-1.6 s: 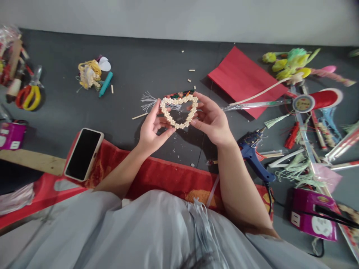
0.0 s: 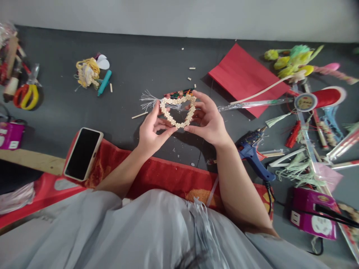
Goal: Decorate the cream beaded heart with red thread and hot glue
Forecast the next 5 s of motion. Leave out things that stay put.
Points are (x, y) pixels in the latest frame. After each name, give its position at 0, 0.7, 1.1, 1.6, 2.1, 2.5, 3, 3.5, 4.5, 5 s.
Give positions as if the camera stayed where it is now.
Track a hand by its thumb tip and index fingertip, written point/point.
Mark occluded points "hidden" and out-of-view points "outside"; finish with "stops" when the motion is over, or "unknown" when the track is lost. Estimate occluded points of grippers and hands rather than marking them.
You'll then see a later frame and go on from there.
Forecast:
cream beaded heart: (178, 111) (179, 109) (177, 109) (178, 109) (178, 109) (177, 109) (178, 109) (176, 119) (177, 138) (177, 139)
left hand: (176, 131)/(160, 100) (171, 125)/(161, 101) (170, 123)/(163, 104) (169, 123)/(162, 103) (170, 122)/(162, 102) (169, 121)/(162, 104) (173, 120)/(162, 104) (171, 131)/(161, 115) (166, 143)/(165, 128) (167, 144)/(167, 128)
right hand: (183, 132)/(188, 94) (178, 127)/(180, 122) (177, 126)/(178, 122) (177, 126)/(178, 122) (176, 126)/(178, 122) (179, 128)/(181, 106) (179, 128)/(190, 93) (182, 138)/(187, 107) (179, 154)/(188, 130) (183, 153)/(188, 131)

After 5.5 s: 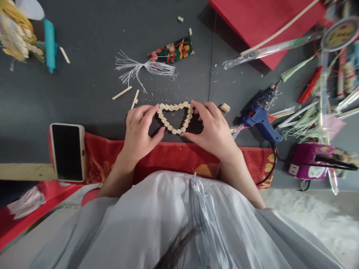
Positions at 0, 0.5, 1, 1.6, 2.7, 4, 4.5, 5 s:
blue hot glue gun: (260, 115) (260, 115) (260, 115) (260, 115) (260, 115) (255, 110) (264, 106) (239, 124)
left hand: (160, 127)/(160, 105) (161, 128)/(163, 107) (166, 128)/(171, 122) (167, 128)/(172, 123) (166, 129)/(162, 102) (165, 127)/(170, 117) stops
right hand: (182, 132)/(187, 102) (181, 134)/(183, 113) (178, 130)/(178, 132) (176, 129)/(177, 133) (181, 131)/(185, 103) (248, 121)/(266, 113) (260, 121)/(268, 106) unknown

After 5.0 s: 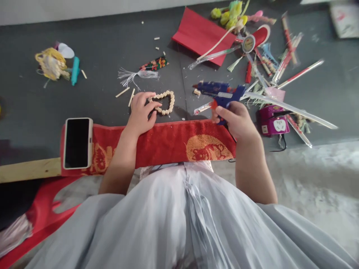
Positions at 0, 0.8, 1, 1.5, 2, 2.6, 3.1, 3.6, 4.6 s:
blue hot glue gun: (210, 101) (178, 125) (177, 125) (177, 125) (178, 124) (178, 125) (192, 125) (246, 93) (218, 100)
left hand: (154, 112)/(160, 107) (157, 113)/(165, 112) (157, 113)/(164, 113) (157, 112)/(165, 112) (157, 112)/(165, 112) (157, 113)/(166, 112) (157, 113)/(165, 111) stops

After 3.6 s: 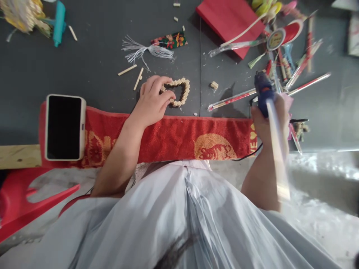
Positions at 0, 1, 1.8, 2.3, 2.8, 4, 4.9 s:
blue hot glue gun: (265, 93) (239, 98) stops
right hand: (248, 110)/(259, 95) (178, 105)/(178, 102) (177, 106)/(176, 104) (176, 105)/(176, 104) stops

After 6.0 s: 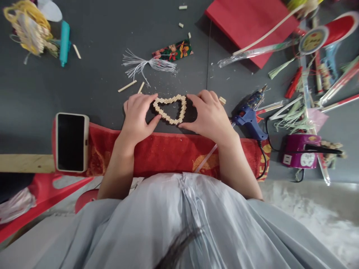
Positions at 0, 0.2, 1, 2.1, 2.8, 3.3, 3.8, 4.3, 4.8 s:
left hand: (159, 116)/(159, 96) (158, 116)/(159, 96) (157, 118)/(158, 95) (156, 118)/(160, 99) (164, 120)/(169, 113) (165, 118)/(168, 116) (166, 119)/(168, 116) (143, 103)/(149, 107) (146, 107)/(150, 116)
right hand: (180, 122)/(184, 102) (191, 120)/(190, 114) (207, 130)/(209, 139) (201, 106)/(202, 111) (173, 124)/(173, 121) (174, 121)/(173, 122) (174, 122)/(173, 119) (198, 102)/(199, 117) (205, 117)/(195, 104)

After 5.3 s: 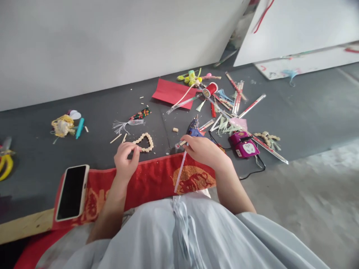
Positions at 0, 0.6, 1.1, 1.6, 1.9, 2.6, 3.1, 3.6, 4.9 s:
spool of red thread: (210, 90) (210, 90) (210, 89) (196, 83) (169, 121) (135, 137) (94, 104) (90, 117) (111, 116)
long cream stem with flower tip: (186, 93) (186, 93) (186, 93) (179, 101) (176, 109) (167, 128) (164, 121) stops
clear plastic sleeve: (182, 104) (182, 104) (182, 104) (181, 105) (179, 108) (169, 122) stops
left hand: (137, 147)/(141, 151) (161, 155)/(163, 161) (152, 157)/(156, 164) (156, 147)/(158, 142) (164, 134)/(155, 118) (136, 134)/(136, 127) (86, 97)/(94, 95) (78, 109)/(91, 108) (103, 102)/(114, 109)
right hand: (186, 146)/(182, 142) (223, 101)/(221, 97) (203, 93)/(213, 89) (194, 95)/(195, 83) (176, 129)/(169, 114) (166, 141)/(163, 142) (180, 115)/(178, 119) (183, 86)/(173, 96) (150, 108)/(160, 115)

